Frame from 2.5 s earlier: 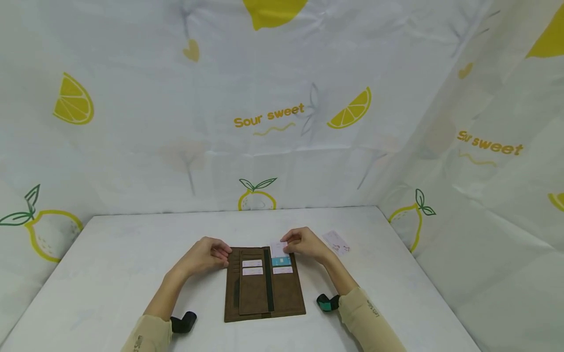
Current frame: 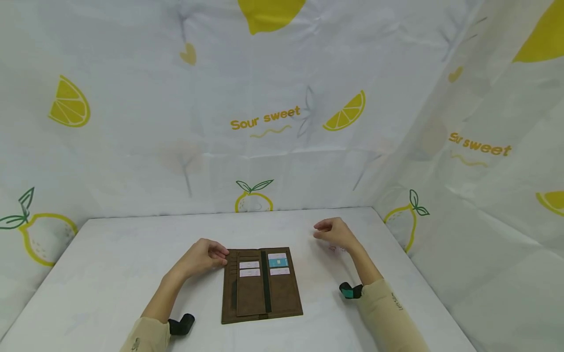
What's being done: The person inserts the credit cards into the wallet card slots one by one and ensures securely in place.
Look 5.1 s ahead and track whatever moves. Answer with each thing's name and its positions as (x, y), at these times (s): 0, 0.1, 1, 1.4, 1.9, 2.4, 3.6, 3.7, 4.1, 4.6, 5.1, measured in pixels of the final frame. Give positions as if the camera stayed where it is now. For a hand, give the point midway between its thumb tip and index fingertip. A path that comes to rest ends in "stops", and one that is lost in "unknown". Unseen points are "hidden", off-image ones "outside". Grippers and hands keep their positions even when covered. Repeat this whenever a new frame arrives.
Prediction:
pale pink patterned card: (332, 246) (332, 246) (333, 244) (332, 243) (333, 243) (330, 238) (270, 233) (266, 234) (255, 240) (249, 245) (248, 245)
right hand: (320, 233) (326, 233) (336, 238) (336, 238) (337, 238) (332, 229) (273, 223) (269, 225) (258, 230) (253, 234) (253, 235)

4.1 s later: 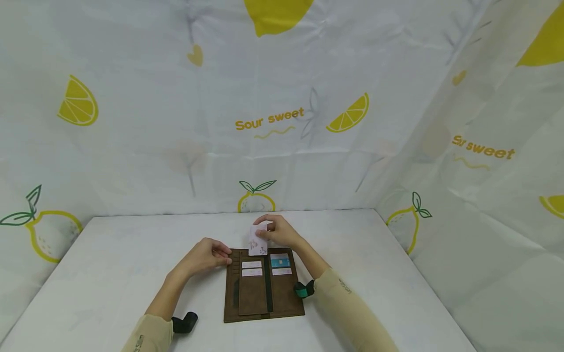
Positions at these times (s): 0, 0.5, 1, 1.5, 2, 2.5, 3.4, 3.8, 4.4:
pale pink patterned card: (258, 240) (252, 245) (251, 245) (253, 246) (251, 246) (251, 249) (251, 253) stops
right hand: (261, 231) (256, 234) (255, 235) (254, 235) (254, 237) (254, 241) (254, 250) stops

